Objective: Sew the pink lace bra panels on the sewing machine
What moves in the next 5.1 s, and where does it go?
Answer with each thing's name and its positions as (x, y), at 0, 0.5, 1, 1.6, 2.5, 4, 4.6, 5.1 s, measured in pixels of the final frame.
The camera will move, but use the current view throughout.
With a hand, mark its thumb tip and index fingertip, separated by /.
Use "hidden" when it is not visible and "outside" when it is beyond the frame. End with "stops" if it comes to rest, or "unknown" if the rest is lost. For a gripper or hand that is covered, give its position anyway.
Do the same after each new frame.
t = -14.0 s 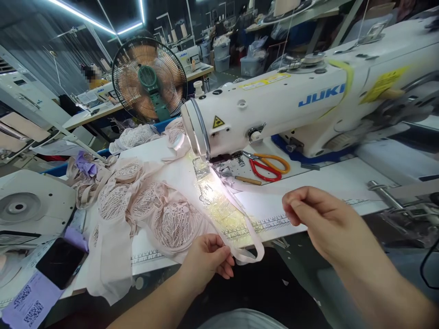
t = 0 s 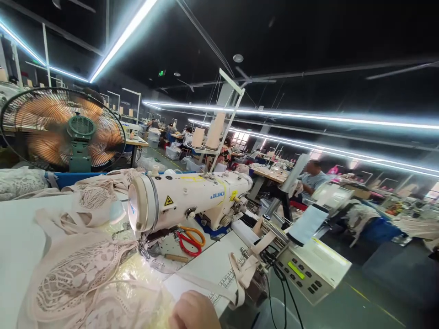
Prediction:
metal bobbin case: hidden hidden (226, 322) (196, 298) hidden hidden hidden hidden
empty metal bobbin: hidden hidden (223, 320) (230, 253) (209, 169) (213, 174) stops
right hand: (172, 316)/(178, 322) (171, 326)/(184, 328) (228, 284)/(214, 309) (235, 253)/(227, 255) (213, 166)/(212, 163) (220, 173)/(220, 176) (206, 173)/(207, 172) (210, 174)/(212, 174)

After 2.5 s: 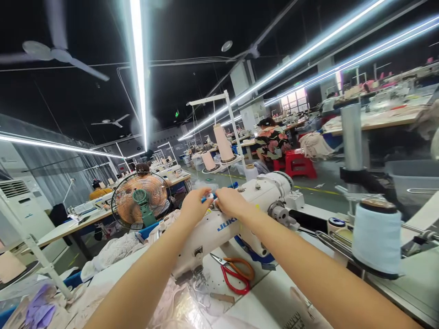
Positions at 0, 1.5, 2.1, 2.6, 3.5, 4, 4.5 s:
left hand: (210, 200)/(211, 191) (205, 212)/(208, 214) stops
right hand: (214, 197)/(216, 192) (222, 201)/(227, 203) (212, 205)/(214, 203) (217, 205)/(220, 202) (219, 204)/(220, 200) stops

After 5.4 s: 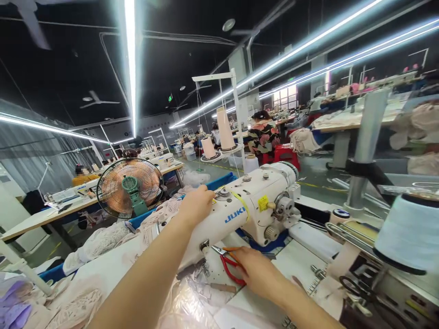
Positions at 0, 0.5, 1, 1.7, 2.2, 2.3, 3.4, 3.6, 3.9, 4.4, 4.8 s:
red and orange scissors: (232, 262) (277, 277) (254, 232) (255, 270) stops
left hand: (208, 198)/(212, 201) (209, 190)/(210, 195) (209, 190)/(210, 194) outside outside outside outside outside outside outside outside
right hand: (240, 263)/(235, 257) (259, 278)/(260, 279) (249, 214)/(242, 244) outside outside outside outside outside outside outside outside

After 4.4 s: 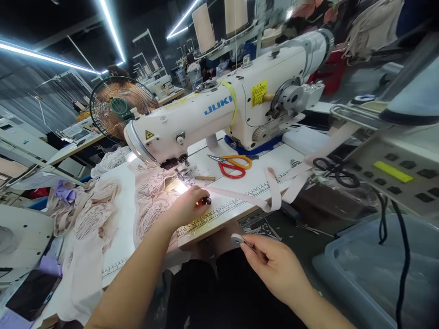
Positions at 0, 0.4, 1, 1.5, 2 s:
metal bobbin case: (205, 200) (209, 254) (197, 269) (194, 285) (195, 278)
bobbin wound with thread: (237, 239) (212, 250) (197, 267) hidden hidden
left hand: (208, 208)/(211, 203) (209, 255)/(209, 246) (191, 268)/(196, 259) (189, 282)/(197, 272) (189, 277)/(191, 267)
right hand: (243, 242)/(238, 250) (220, 253)/(216, 251) (207, 273)/(203, 281) (200, 253)/(205, 270) (207, 252)/(217, 270)

